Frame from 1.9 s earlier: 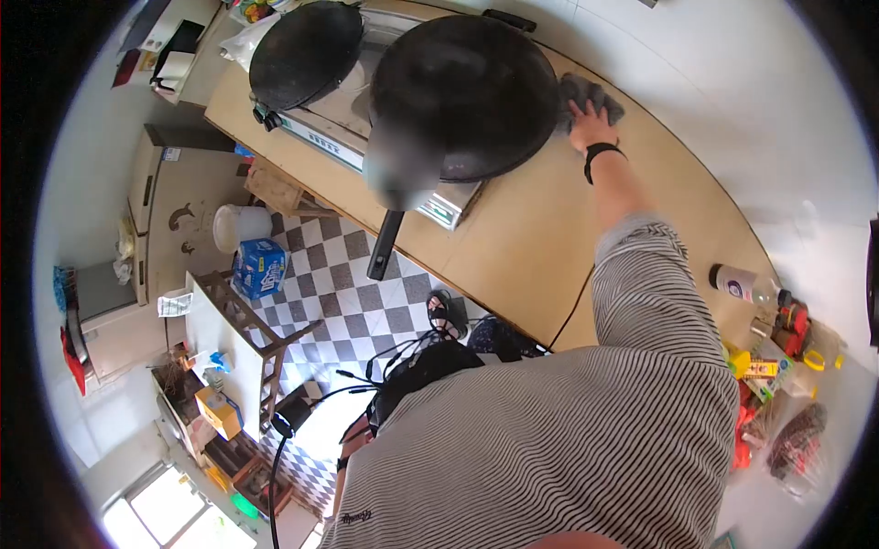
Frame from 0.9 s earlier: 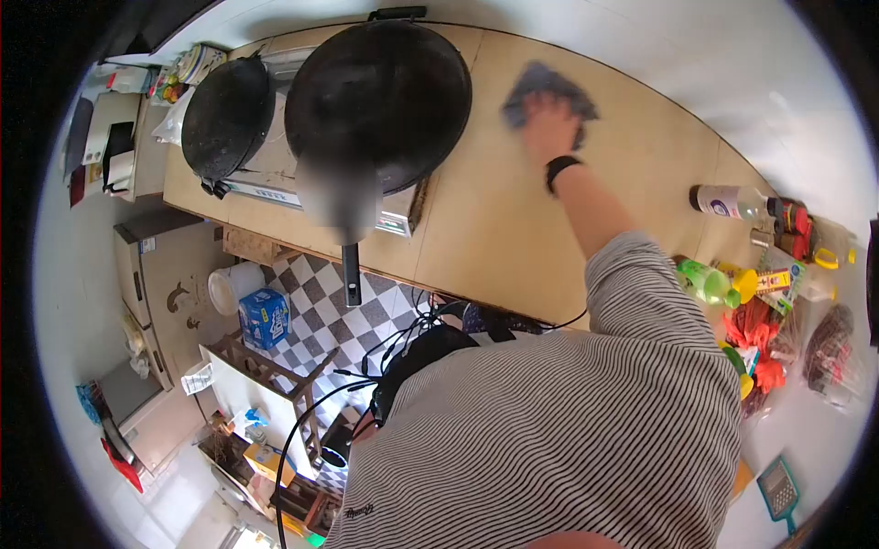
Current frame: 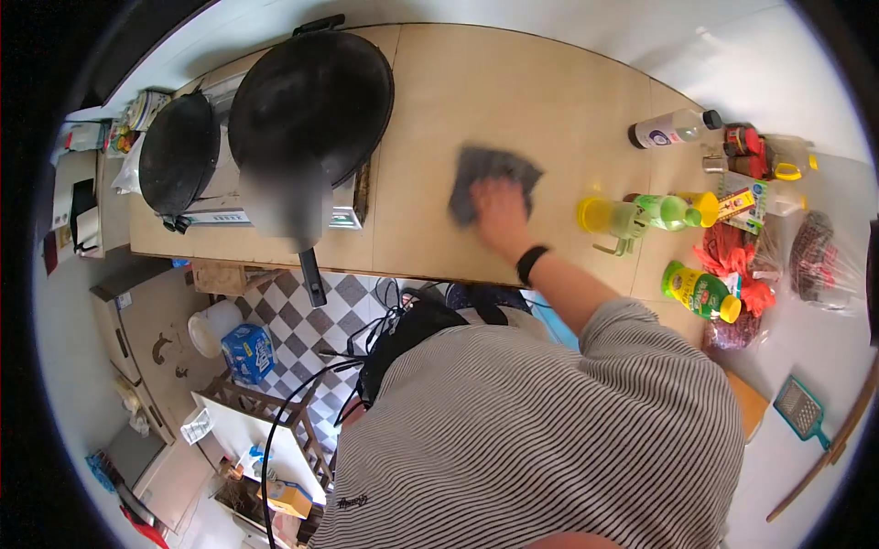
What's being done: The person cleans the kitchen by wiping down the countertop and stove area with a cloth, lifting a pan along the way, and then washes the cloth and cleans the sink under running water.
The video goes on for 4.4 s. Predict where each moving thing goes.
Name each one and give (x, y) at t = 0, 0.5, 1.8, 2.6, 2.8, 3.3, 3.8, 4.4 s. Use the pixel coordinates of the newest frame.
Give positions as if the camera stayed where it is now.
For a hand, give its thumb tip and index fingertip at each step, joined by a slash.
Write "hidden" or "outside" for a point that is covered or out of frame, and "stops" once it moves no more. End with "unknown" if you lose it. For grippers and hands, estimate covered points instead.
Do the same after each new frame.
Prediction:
gray cleaning cloth: (492, 181) (553, 106) (516, 150) (428, 72) (438, 123) (474, 207) (476, 211) (472, 202)
black wok with long handle: (312, 113) (312, 113) (312, 113) (312, 113) (312, 113) (308, 113) (285, 105) (134, 163)
left hand: (360, 391)/(358, 385) (365, 405)/(363, 397) (334, 401)/(337, 395) (307, 351)/(305, 351) (312, 289)/(286, 280) (321, 263)/(318, 269) (253, 252)/(254, 262) (143, 382)/(151, 378)
right hand: (489, 204)/(484, 184) (537, 123)/(545, 97) (506, 172)/(505, 138) (418, 94)/(407, 75) (435, 144)/(424, 121) (471, 235)/(462, 206) (469, 238)/(464, 205) (476, 223)/(469, 197)

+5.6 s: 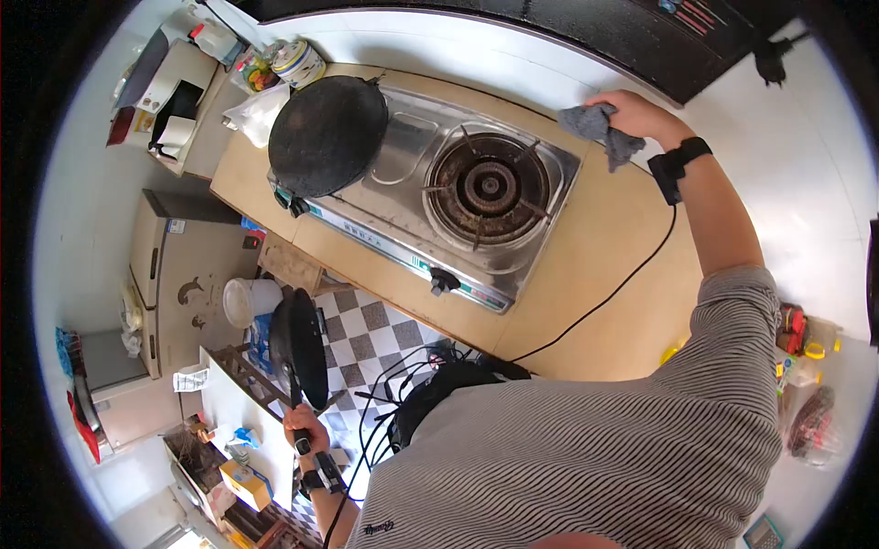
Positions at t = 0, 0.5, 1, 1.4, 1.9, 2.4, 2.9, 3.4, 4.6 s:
gray cleaning cloth: (602, 132) (514, 104) (496, 86) (490, 93) (585, 134) (555, 115) (508, 98) (504, 96) (594, 355)
black wok with long handle: (301, 347) (312, 349) (293, 346) (300, 345) (306, 341) (323, 338) (315, 338) (313, 342) (279, 410)
left hand: (286, 405)/(293, 407) (311, 423)/(321, 421) (316, 431)/(321, 430) (318, 435)/(325, 433) (319, 430)/(325, 428) (325, 427)/(331, 426) (327, 427)/(333, 427) (325, 432)/(330, 431) (281, 454)/(288, 455)
right hand: (610, 114)/(589, 106) (520, 88)/(503, 83) (501, 73)/(480, 67) (506, 99)/(494, 98) (593, 133)/(578, 134) (576, 124)/(550, 114) (525, 99)/(501, 99) (519, 93)/(504, 91) (590, 374)/(591, 349)

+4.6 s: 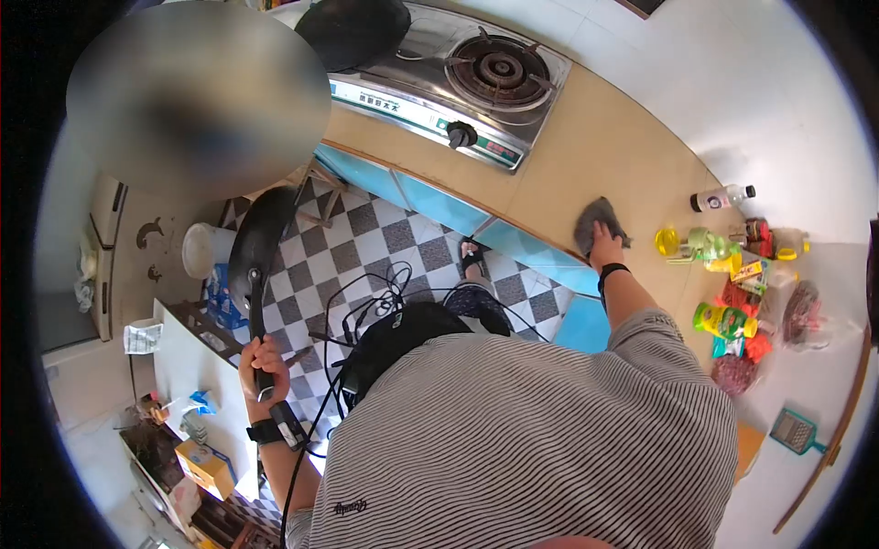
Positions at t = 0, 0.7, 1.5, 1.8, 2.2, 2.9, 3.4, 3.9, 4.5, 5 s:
gray cleaning cloth: (599, 224) (598, 229) (599, 233) (600, 233) (588, 215) (580, 124) (609, 108) (642, 161) (453, 179) (501, 206)
black wok with long handle: (261, 250) (348, 55) (517, 46) (506, 58) (488, 73) stops
left hand: (248, 338)/(257, 336) (278, 241)/(297, 236) (469, 107)/(472, 112) (452, 135)/(451, 139) (432, 164)/(427, 167) (373, 191)/(370, 191) (342, 201)/(340, 208) (310, 275)/(316, 281) (275, 380)/(283, 377) (310, 416)/(311, 408)
right hand: (598, 244)/(595, 220) (593, 248)/(600, 220) (594, 252)/(593, 228) (597, 253)/(595, 227) (581, 226)/(580, 204) (571, 127)/(572, 121) (606, 109)/(606, 103) (636, 167)/(638, 153) (445, 187)/(442, 168) (500, 219)/(496, 199)

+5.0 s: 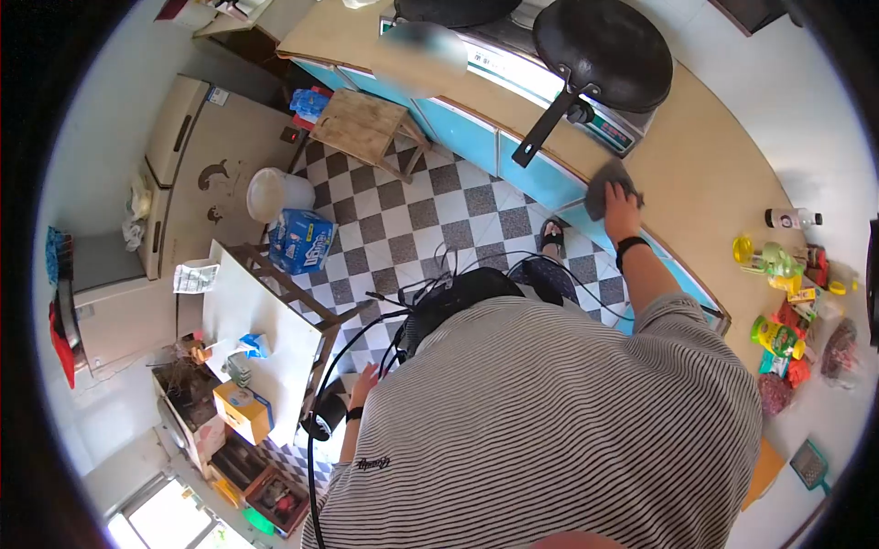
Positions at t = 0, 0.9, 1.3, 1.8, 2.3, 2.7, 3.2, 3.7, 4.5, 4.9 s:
gray cleaning cloth: (611, 188) (478, 97) (387, 79) (494, 102) (339, 146) (336, 226) (318, 350) (283, 440) (297, 519) outside
left hand: (377, 372)/(378, 364) (367, 400)/(376, 397) (342, 376)/(355, 378) (325, 341)/(340, 344) (361, 376)/(366, 370) (494, 430)/(497, 423) outside outside outside outside
right hand: (609, 201)/(607, 181) (464, 103)/(475, 97) (387, 82)/(385, 75) (487, 104)/(495, 101) (340, 136)/(324, 130) (327, 224)/(324, 226) (313, 349)/(315, 348) (280, 445)/(283, 444) (293, 521)/(294, 521) outside

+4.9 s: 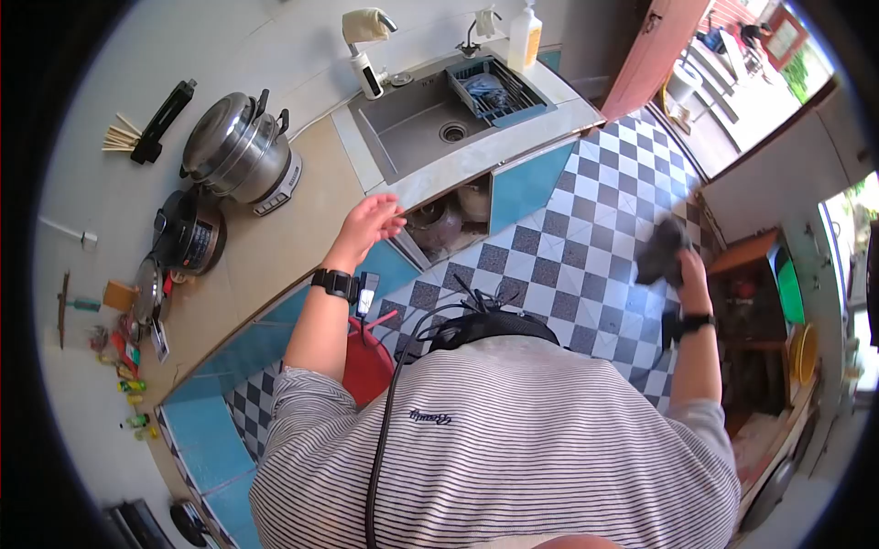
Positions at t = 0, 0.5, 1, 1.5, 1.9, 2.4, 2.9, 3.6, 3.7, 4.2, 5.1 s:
gray cleaning cloth: (663, 251) (461, 55) (453, 56) (526, 28) (531, 24) (505, 37) (425, 85) (398, 102) (401, 90) (429, 74) (415, 80)
left hand: (390, 201)/(395, 197) (421, 57)/(433, 64) (448, 53)/(453, 54) (525, 25)/(525, 25) (533, 20)/(532, 21) (489, 20)/(501, 28) (414, 75)/(416, 79) (388, 88)/(393, 98) (398, 76)/(399, 86) (424, 69)/(420, 72) (401, 67)/(407, 76)
right hand: (677, 247)/(670, 243) (483, 46)/(472, 48) (476, 43)/(478, 50) (526, 0)/(523, 0) (523, 3)/(519, 2) (516, 11)/outside (429, 68)/(429, 75) (404, 82)/(386, 74) (408, 85)/(390, 79) (432, 64)/(427, 71) (419, 72)/(421, 80)

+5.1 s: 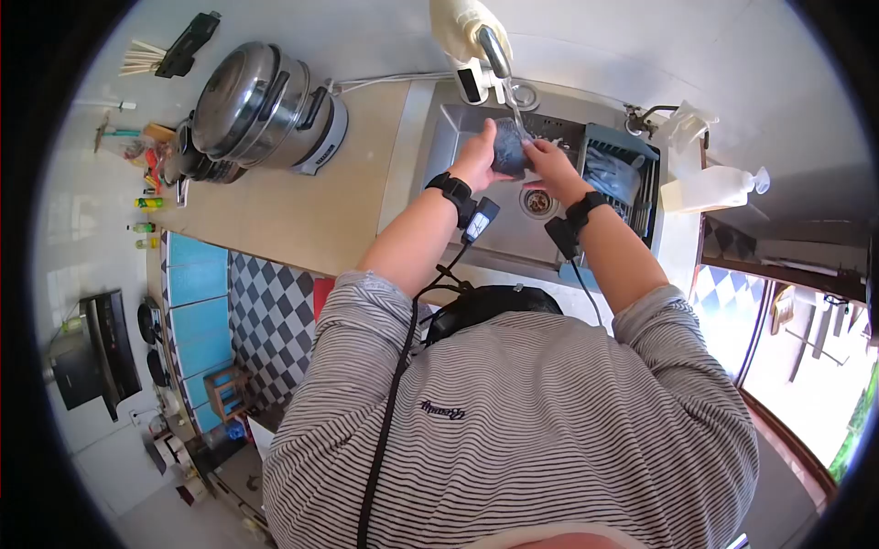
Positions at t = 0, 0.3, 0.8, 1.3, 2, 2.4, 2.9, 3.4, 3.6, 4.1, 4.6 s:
left hand: (499, 121)/(506, 131) (498, 134)/(489, 137) (521, 140)/(522, 147) (523, 136)/(521, 140) (496, 120)/(507, 126) (489, 111)/(510, 112) (503, 122)/(514, 133) (500, 122)/(513, 133) (501, 112)/(506, 124) (493, 116)/(512, 130) (501, 113)/(513, 126)
right hand: (525, 139)/(525, 144) (544, 126)/(542, 139) (521, 163)/(523, 149) (526, 132)/(515, 138) (499, 144)/(501, 136) (517, 128)/(528, 129) (499, 136)/(505, 121) (522, 135)/(531, 137) (522, 129)/(532, 124) (493, 128)/(501, 120) (511, 128)/(524, 136)

